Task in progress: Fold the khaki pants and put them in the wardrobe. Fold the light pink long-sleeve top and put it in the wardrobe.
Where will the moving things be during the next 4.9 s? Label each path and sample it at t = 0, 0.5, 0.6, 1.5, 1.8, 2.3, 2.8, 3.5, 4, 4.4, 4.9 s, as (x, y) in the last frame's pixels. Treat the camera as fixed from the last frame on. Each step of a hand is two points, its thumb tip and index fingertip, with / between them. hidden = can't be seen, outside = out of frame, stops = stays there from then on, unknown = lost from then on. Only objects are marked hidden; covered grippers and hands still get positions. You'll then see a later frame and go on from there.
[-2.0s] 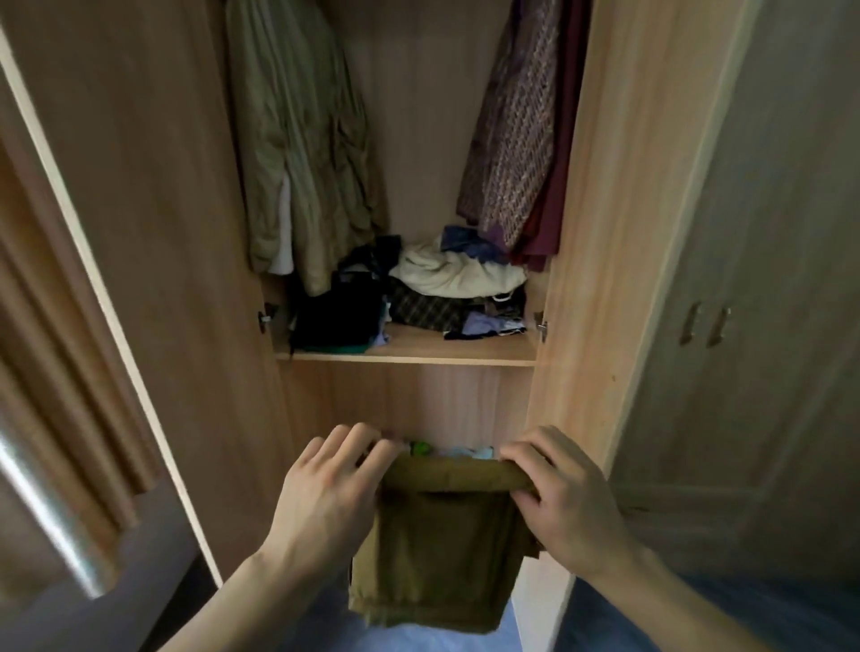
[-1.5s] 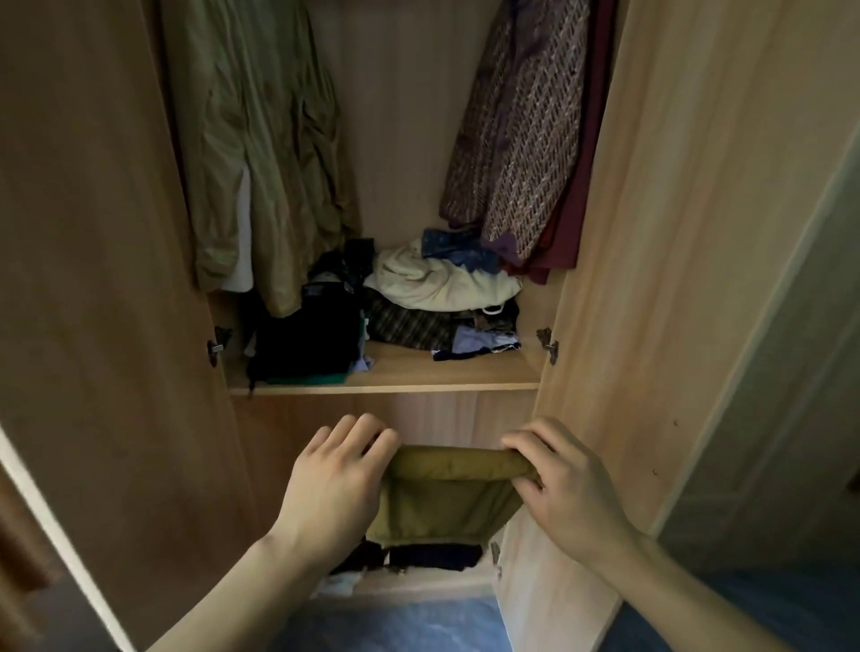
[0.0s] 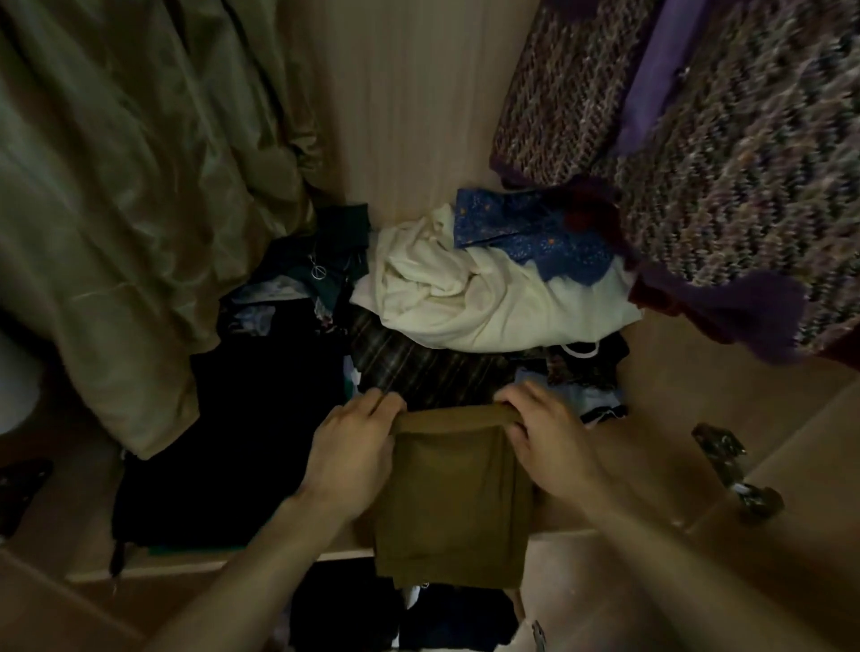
folded khaki pants: (453, 495) (447, 460) (445, 462) (440, 463) (451, 453) (440, 430) (440, 430) hidden hidden hidden hidden
left hand: (383, 439)/(400, 421) (402, 387)/(404, 359) (423, 408)/(421, 380) (441, 439)/(428, 400) (452, 431)/(437, 393) (592, 519)/(589, 467) outside unknown
right hand: (509, 425)/(496, 408) (490, 380)/(487, 362) (472, 396)/(473, 377) (449, 439)/(459, 401) (461, 431)/(475, 391) (620, 541)/(652, 496) outside unknown

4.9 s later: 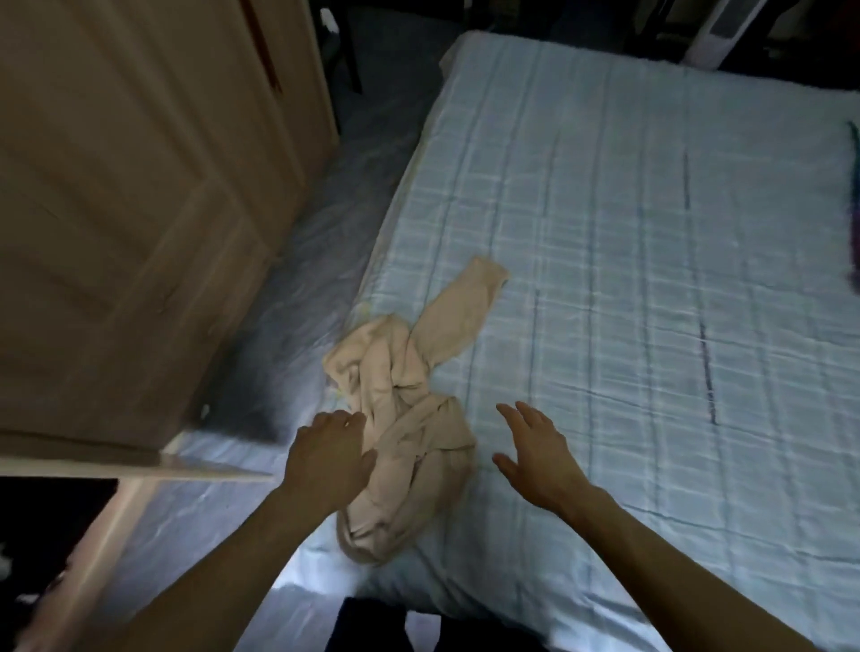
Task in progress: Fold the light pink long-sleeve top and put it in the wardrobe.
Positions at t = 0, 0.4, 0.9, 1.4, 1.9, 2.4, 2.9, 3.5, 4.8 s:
light pink long-sleeve top: (403, 417) (403, 417) (406, 416) (429, 425) (538, 438) outside outside (831, 369) (794, 388)
left hand: (379, 444)/(364, 417) (390, 455)/(381, 444) (392, 449)/(392, 439) (362, 364)/(360, 361) (408, 284)/(408, 290) outside/(856, 68) outside (611, 180)/(636, 165) (586, 246)/(606, 246)
right hand: (491, 451)/(501, 400) (477, 471)/(477, 440) (470, 454)/(471, 461) (558, 410)/(545, 404) (787, 412)/(765, 409) outside outside outside outside

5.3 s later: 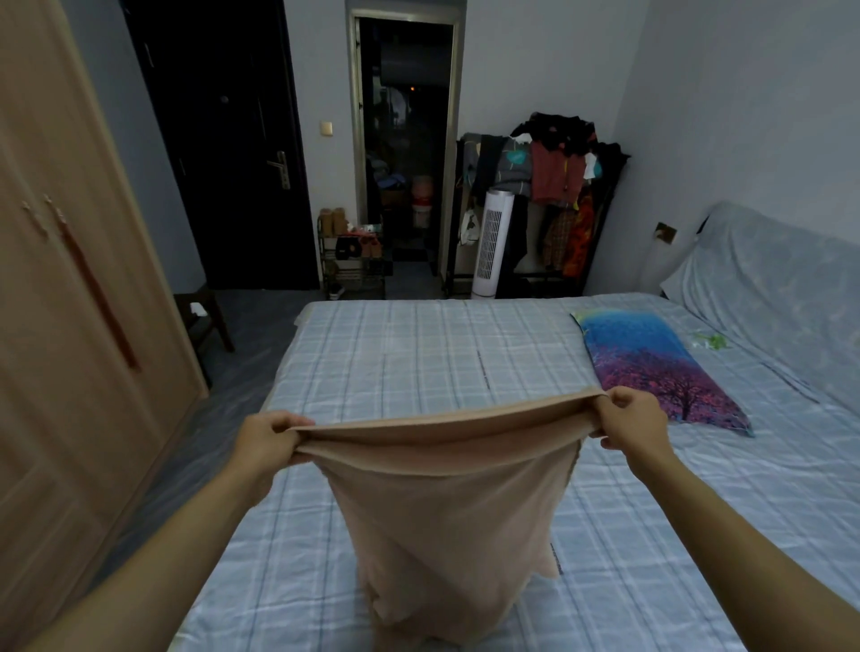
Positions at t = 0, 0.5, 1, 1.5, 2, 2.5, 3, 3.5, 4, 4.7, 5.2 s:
light pink long-sleeve top: (453, 518) (443, 523) (448, 489) (451, 504) (444, 507) (438, 508) (437, 523) (453, 492) (461, 454) (400, 377) (408, 385)
left hand: (299, 438)/(312, 432) (303, 433)/(320, 423) (298, 385)/(302, 387) (309, 406)/(306, 409) (340, 391)/(333, 403) (436, 384)/(428, 392) (412, 418)/(439, 406) (413, 422)/(411, 345) (403, 365)/(396, 363) (366, 215)/(368, 215) (354, 159)/(357, 154)
right hand: (597, 397)/(595, 413) (596, 418)/(595, 411) (618, 382)/(607, 381) (607, 388)/(604, 399) (588, 385)/(587, 396) (460, 383)/(460, 392) (454, 403)/(447, 396) (477, 379)/(471, 377) (523, 334)/(515, 327) (539, 231)/(535, 244) (539, 193)/(529, 204)

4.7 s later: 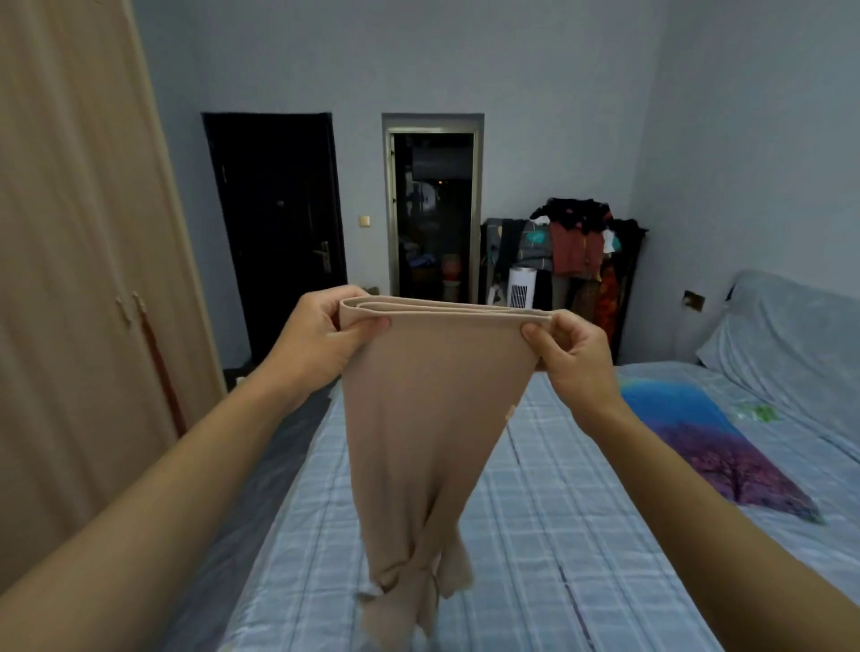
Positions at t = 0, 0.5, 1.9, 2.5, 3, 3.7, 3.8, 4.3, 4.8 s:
light pink long-sleeve top: (423, 450) (431, 458) outside outside outside outside outside outside outside
left hand: (386, 318)/(387, 319) (377, 281)/(379, 276) (354, 650)/(376, 645) outside outside outside outside outside outside
right hand: (529, 324)/(528, 333) (526, 294)/(520, 301) (534, 609)/(529, 611) outside outside outside outside outside outside

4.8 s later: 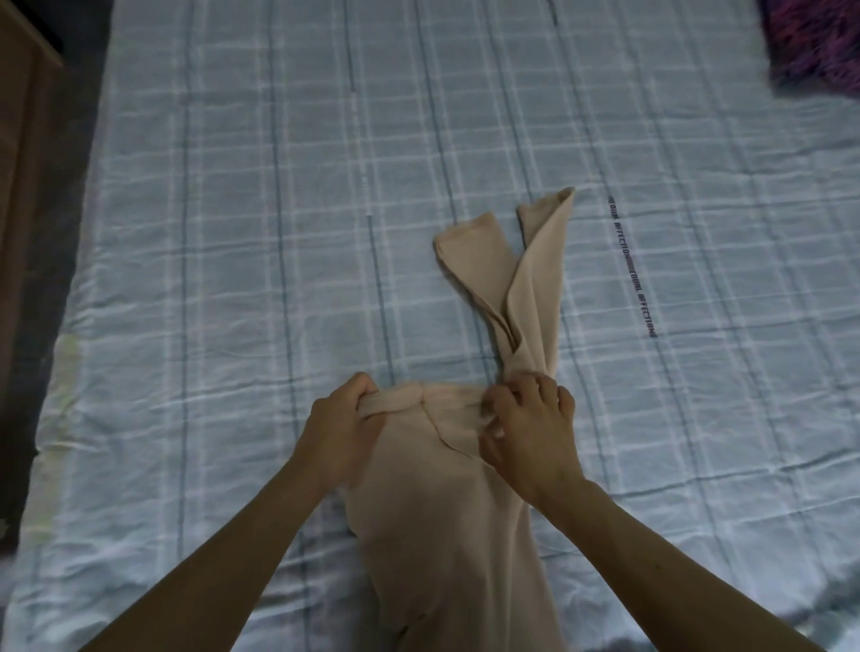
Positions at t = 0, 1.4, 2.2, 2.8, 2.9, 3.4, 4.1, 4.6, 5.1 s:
light pink long-sleeve top: (454, 491) (457, 540) (462, 541) (469, 535) (469, 534) (471, 489) hidden hidden hidden
left hand: (379, 415)/(376, 414) (379, 511)/(371, 502) (369, 528)/(379, 500) (370, 517)/(358, 490) (364, 513)/(363, 494) (370, 536)/(411, 560) unknown
right hand: (488, 433)/(494, 405) (427, 515)/(426, 505) (443, 488)/(412, 479) (417, 468)/(410, 464) (427, 463)/(420, 462) (594, 442)/(597, 443) unknown

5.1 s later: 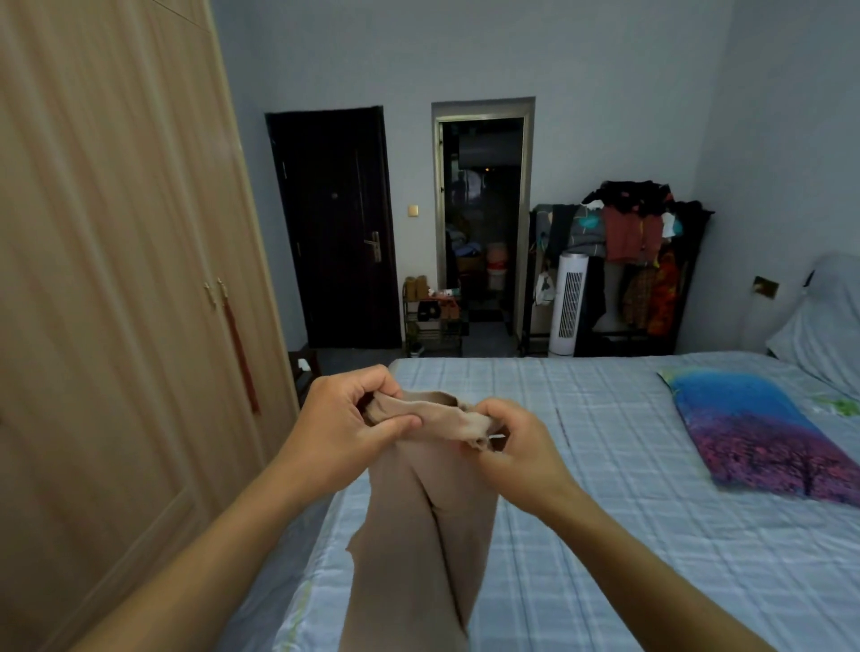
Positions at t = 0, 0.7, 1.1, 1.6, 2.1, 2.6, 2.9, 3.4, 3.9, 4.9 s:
light pink long-sleeve top: (423, 524) (420, 555) (461, 533) (454, 537) (470, 556) (444, 567) (434, 548) (455, 553) (451, 554) (466, 547)
left hand: (420, 421)/(400, 416) (397, 466)/(396, 411) (422, 430)/(414, 430) (432, 420)/(426, 422) (427, 419)/(448, 437) (449, 443)/(451, 426) (417, 432)/(424, 424) (376, 421)/(375, 413) (377, 446)/(345, 440) (385, 445)/(377, 433)
right hand: (459, 438)/(459, 432) (466, 435)/(466, 438) (486, 428)/(486, 405) (498, 465)/(488, 459) (467, 429)/(468, 445) (466, 435)/(455, 438) (464, 450)/(457, 450) (517, 420)/(518, 433) (535, 390)/(535, 404) (527, 413)/(539, 425)

